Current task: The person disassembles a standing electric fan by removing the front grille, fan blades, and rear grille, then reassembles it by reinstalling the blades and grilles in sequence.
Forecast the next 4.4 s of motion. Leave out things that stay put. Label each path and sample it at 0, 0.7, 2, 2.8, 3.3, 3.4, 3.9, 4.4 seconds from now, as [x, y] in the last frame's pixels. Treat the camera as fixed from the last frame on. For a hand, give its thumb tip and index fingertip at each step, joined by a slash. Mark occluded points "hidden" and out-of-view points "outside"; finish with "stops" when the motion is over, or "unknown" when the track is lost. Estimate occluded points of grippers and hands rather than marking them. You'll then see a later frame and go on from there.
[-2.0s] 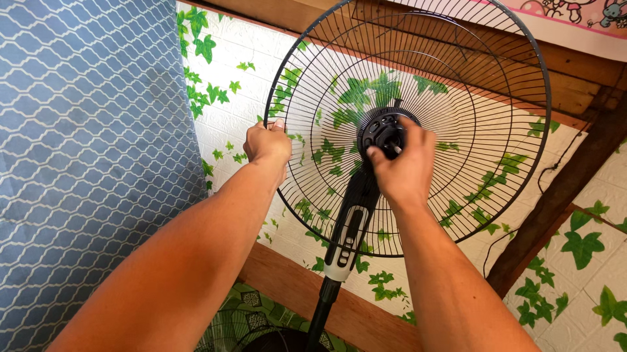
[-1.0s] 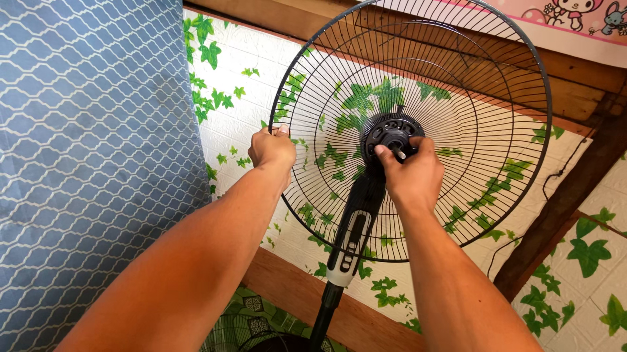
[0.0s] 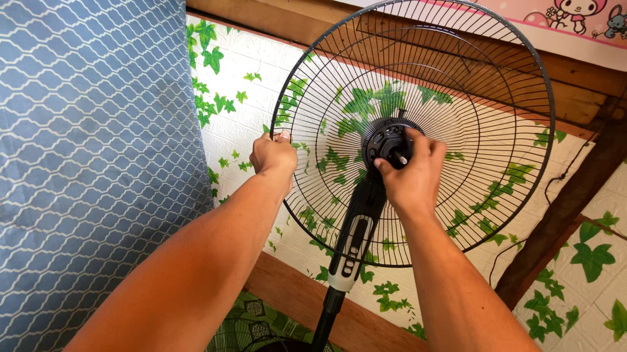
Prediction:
right hand: [377, 163]/[409, 133] [380, 166]/[408, 136] [380, 166]/[412, 141] [378, 161]/[413, 145] [380, 168]/[408, 136] stops

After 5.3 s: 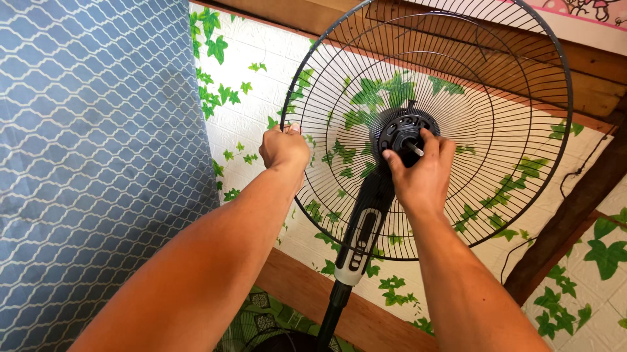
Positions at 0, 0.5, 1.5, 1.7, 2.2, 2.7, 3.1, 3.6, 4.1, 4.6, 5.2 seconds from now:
left hand: [295, 128]/[297, 135] [294, 125]/[298, 134] [293, 129]/[298, 137] [291, 127]/[293, 136] [304, 140]/[282, 130] [308, 169]/[271, 145] [303, 198]/[267, 173] [294, 231]/[262, 203] [283, 276]/[255, 243] [263, 315]/[235, 284] [243, 328]/[221, 307]
right hand: [385, 154]/[426, 132] [386, 149]/[425, 134] [386, 145]/[423, 136] [382, 143]/[421, 131] [369, 166]/[423, 139] [369, 192]/[418, 160] [364, 217]/[409, 183] [347, 259]/[387, 225] [329, 291]/[363, 253] [309, 327]/[341, 288] [282, 337]/[304, 301]

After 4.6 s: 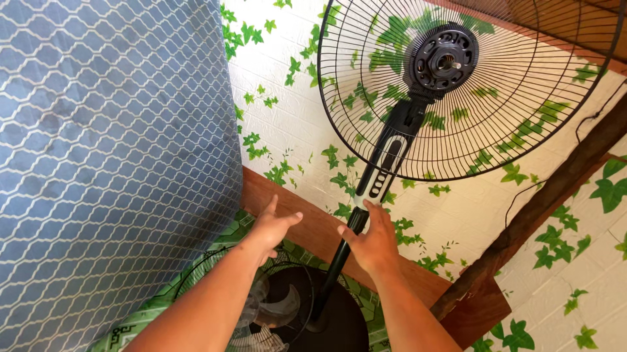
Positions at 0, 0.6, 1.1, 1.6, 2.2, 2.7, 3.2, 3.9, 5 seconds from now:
clear plastic fan blade: [251, 307] [251, 307] [251, 307] [251, 307] [251, 307] [251, 307] [263, 288] [267, 259] [285, 210]
left hand: [301, 216]/[272, 196] [277, 236]/[254, 223] [263, 254]/[244, 247] [260, 252]/[244, 246] [254, 256]/[241, 249] [254, 260]/[236, 256] [259, 263]/[237, 259] [267, 254]/[245, 238] [258, 239]/[247, 197]
right hand: [339, 230]/[368, 202] [310, 245]/[330, 219] [295, 271]/[313, 248] [285, 293]/[299, 270] [271, 311]/[289, 296] [263, 306]/[278, 290] [263, 307]/[280, 294] [272, 281]/[279, 271] [287, 252]/[289, 243]

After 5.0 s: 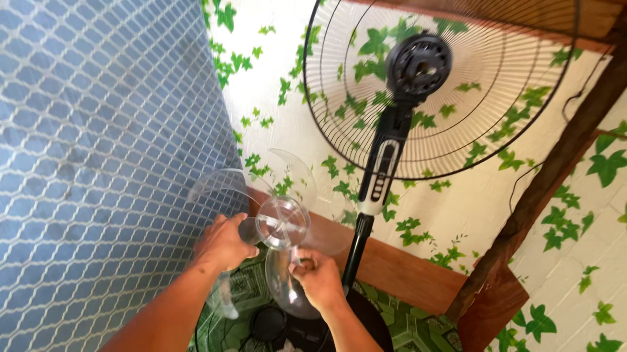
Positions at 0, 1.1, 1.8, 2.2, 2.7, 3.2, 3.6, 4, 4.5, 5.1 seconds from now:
clear plastic fan blade: [282, 222] [339, 238] [390, 171] [412, 170] [426, 173] [425, 186] [428, 167] [453, 101] [467, 74] [457, 82]
left hand: [258, 254]/[242, 213] [307, 205]/[303, 196] [427, 133]/[413, 122] outside [397, 109]/[362, 112] [366, 136]/[363, 138] [371, 104]/[372, 102] [409, 10]/[413, 12] outside [447, 81]/[417, 63]
right hand: [288, 265]/[290, 256] [335, 211]/[348, 175] [362, 160]/[371, 122] [405, 135]/[394, 121] [459, 138]/[435, 126] [472, 151]/[438, 140] [512, 140]/[492, 150] [423, 150]/[505, 66] [423, 125]/[527, 35] [424, 136]/[511, 39]

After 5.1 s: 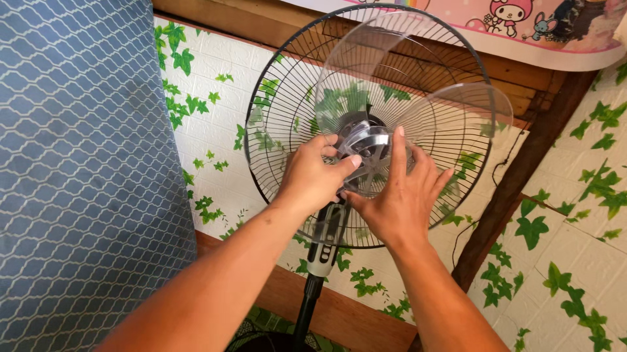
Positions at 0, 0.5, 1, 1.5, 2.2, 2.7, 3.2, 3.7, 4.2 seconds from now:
clear plastic fan blade: [366, 158] [354, 161] [361, 150] [363, 156] [357, 156] [356, 154] [349, 149] [356, 152] [357, 149]
left hand: [355, 159]/[336, 139] [334, 169]/[326, 170] [342, 160]/[333, 162] [342, 170]/[342, 173] [337, 175]/[309, 160] [339, 166]/[332, 168] [336, 162]/[342, 171] [338, 182]/[328, 192] [340, 173]/[322, 164]
right hand: [345, 201]/[403, 129] [363, 200]/[401, 136] [376, 174]/[402, 152] [368, 179]/[401, 145] [372, 170]/[383, 130] [371, 156]/[374, 121] [361, 165]/[387, 140] [369, 168]/[386, 139] [372, 161]/[382, 129]

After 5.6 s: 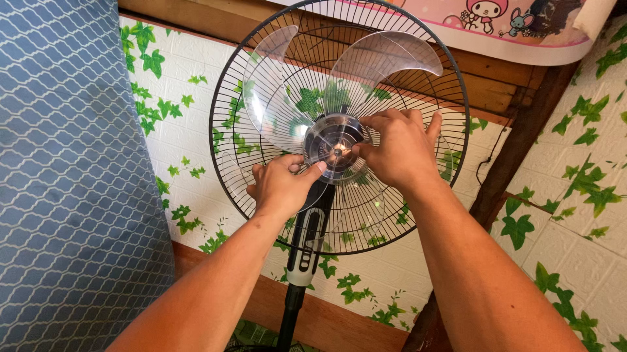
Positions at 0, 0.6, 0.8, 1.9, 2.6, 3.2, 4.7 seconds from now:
left hand: [325, 168]/[304, 166] [323, 167]/[306, 167] [323, 167]/[303, 164] [320, 178]/[291, 174] [295, 194]/[277, 173] [263, 235]/[237, 195] outside/[160, 321]
right hand: [354, 153]/[362, 123] [352, 153]/[362, 133] [333, 162]/[346, 153] [330, 164]/[342, 161] [319, 169]/[338, 157] [308, 209]/[337, 179] [228, 350]/[246, 309]

